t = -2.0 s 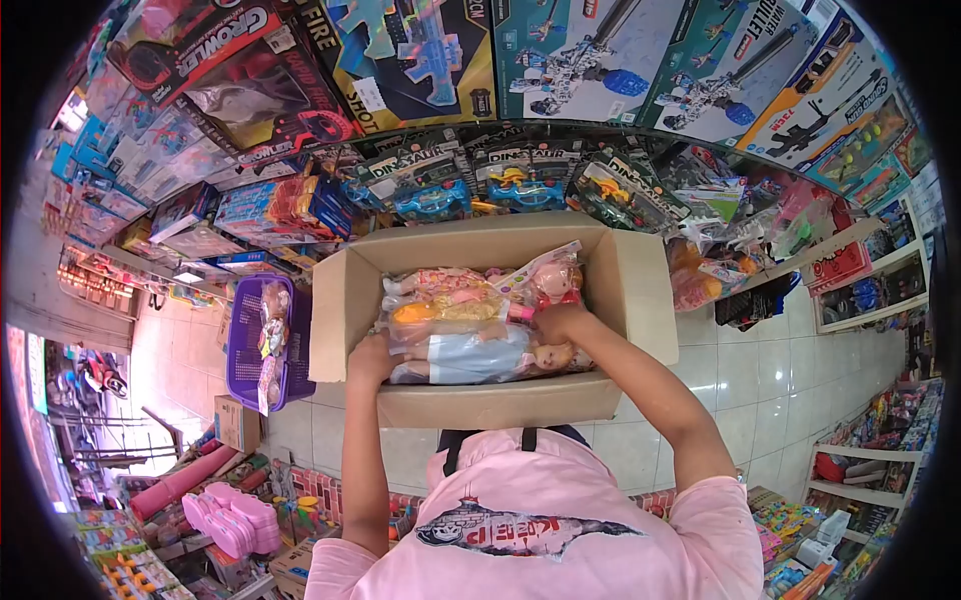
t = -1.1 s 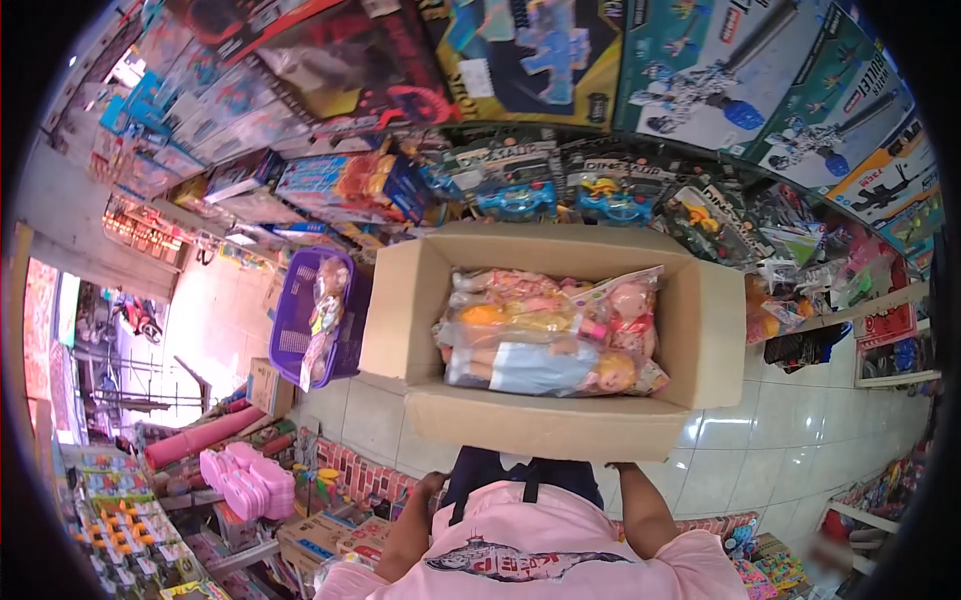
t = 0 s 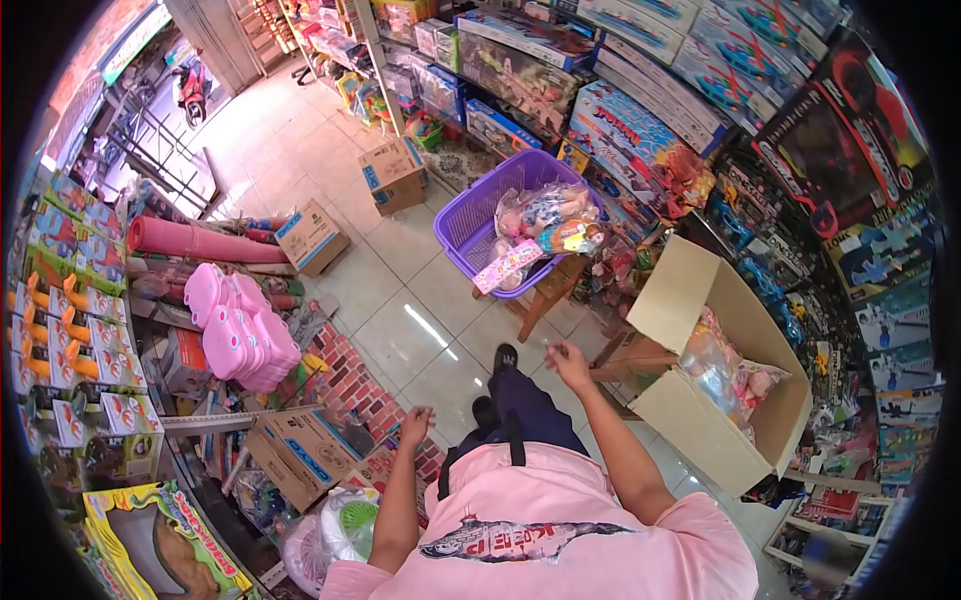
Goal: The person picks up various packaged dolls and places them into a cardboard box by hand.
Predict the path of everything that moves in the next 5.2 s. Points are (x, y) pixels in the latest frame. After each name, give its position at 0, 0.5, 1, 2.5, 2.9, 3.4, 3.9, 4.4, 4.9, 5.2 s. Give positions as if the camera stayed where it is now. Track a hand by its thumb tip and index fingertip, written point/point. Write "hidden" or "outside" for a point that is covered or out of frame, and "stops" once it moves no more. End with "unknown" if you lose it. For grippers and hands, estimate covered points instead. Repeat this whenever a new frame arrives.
bagged doll in white and pink floral dress: (510, 264) (502, 258) (496, 228) (457, 191) (506, 218) (587, 306) (640, 300) (660, 252) (632, 251) (646, 265)
bagged doll in red and blue floral dress: (541, 210) (541, 210) (541, 210) (555, 199) (598, 264) (665, 426) (705, 461) (771, 371) (725, 325) (725, 328)
left hand: (429, 408)/(430, 411) (481, 260)/(482, 255) (482, 205)/(485, 202) (446, 176)/(454, 173) (501, 204)/(511, 197) (590, 310)/(596, 290) (655, 296)/(652, 283) (669, 236)/(659, 235) (643, 235)/(633, 232) (659, 255)/(645, 248)
right hand: (551, 350)/(547, 352) (509, 265)/(517, 273) (498, 232)/(517, 208) (549, 203)/(588, 213) (597, 281)/(609, 288) (653, 469)/(661, 447) (683, 487)/(703, 474) (779, 421)/(795, 398) (741, 355)/(746, 336) (725, 367)/(732, 339)

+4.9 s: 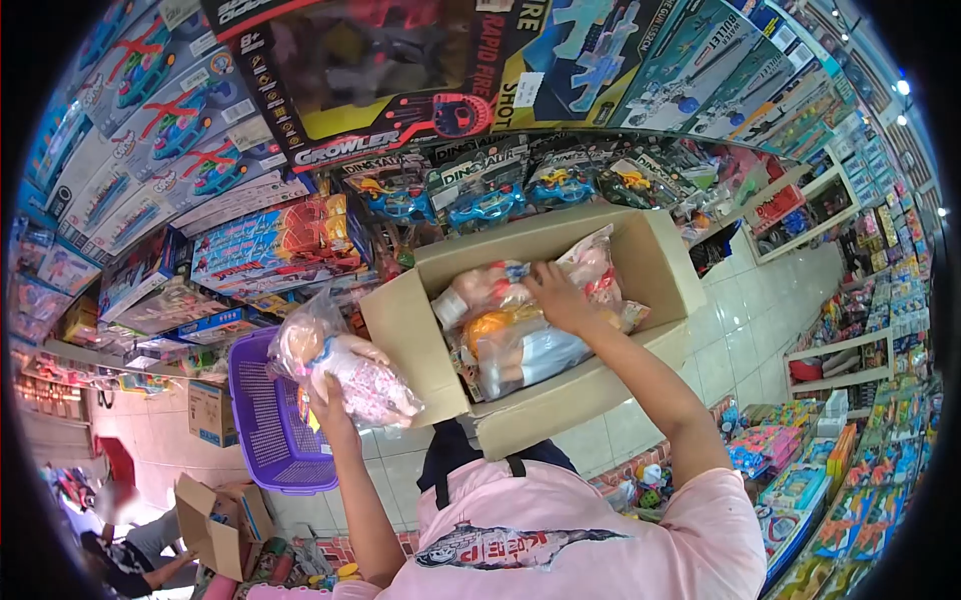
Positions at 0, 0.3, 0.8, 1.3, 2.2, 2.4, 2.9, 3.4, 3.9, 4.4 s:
bagged doll in white and pink floral dress: (348, 374) (369, 377) (542, 294) (530, 322) (518, 323) stops
bagged blonde doll in shiny turquoise dress: (309, 401) (309, 401) (309, 401) (309, 401) (309, 401) (309, 401) (309, 401) (309, 401) (309, 401) (276, 421)
left hand: (330, 376)/(327, 368) (353, 386)/(345, 378) (541, 325)/(524, 291) (512, 319)/(496, 301) (452, 435)/(438, 425) (473, 493)/(471, 499) (425, 499)/(427, 500) (395, 545)/(400, 544) (282, 494)/(274, 490) (284, 435)/(267, 425)
right hand: (542, 298)/(527, 279) (540, 322)/(519, 292) (632, 287)/(641, 237) (554, 291)/(556, 261) (664, 340)/(664, 339) (612, 413)/(617, 411) (552, 418)/(555, 417) (448, 440)/(449, 434) (335, 425)/(335, 392) (301, 431)/(279, 405)

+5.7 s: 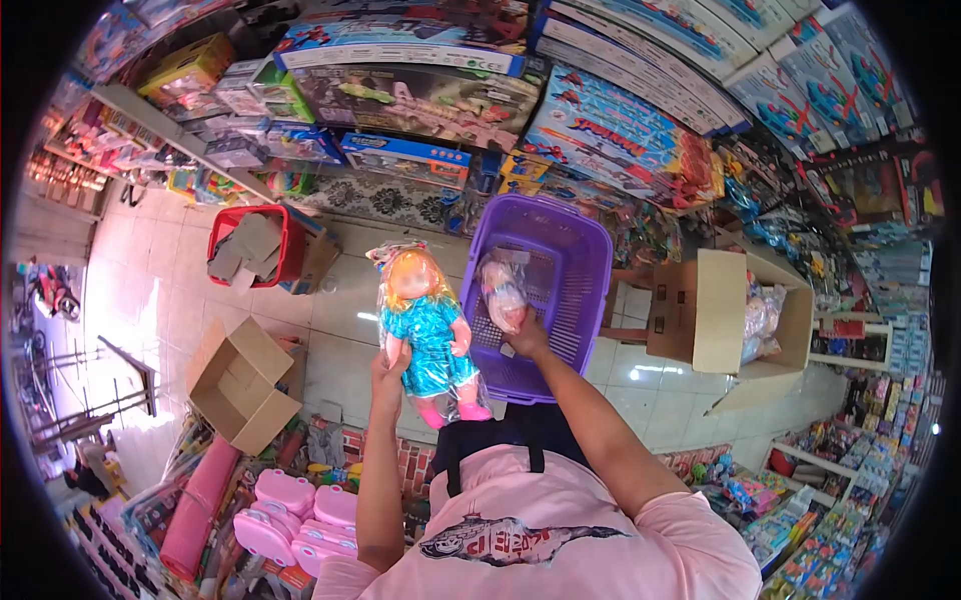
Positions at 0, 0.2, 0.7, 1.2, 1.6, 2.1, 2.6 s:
bagged blonde doll in shiny turquoise dress: (426, 336) (427, 326) (535, 348) (682, 385) (717, 353) (739, 304) (763, 325)
small bagged baby doll with pacifier: (503, 294) (518, 292) (631, 345) (729, 424) (756, 405) (785, 366) (789, 296)
left hand: (407, 347)/(407, 339) (406, 334)/(409, 326) (521, 352)/(521, 340) (686, 403)/(682, 385) (731, 362)/(722, 344) (751, 310)/(738, 290) (774, 335)/(760, 315)
right hand: (502, 333)/(528, 307) (518, 323)/(527, 309) (631, 406)/(631, 372) (716, 466)/(718, 439) (765, 436)/(753, 416) (796, 391)/(785, 384) (804, 337)/(812, 325)

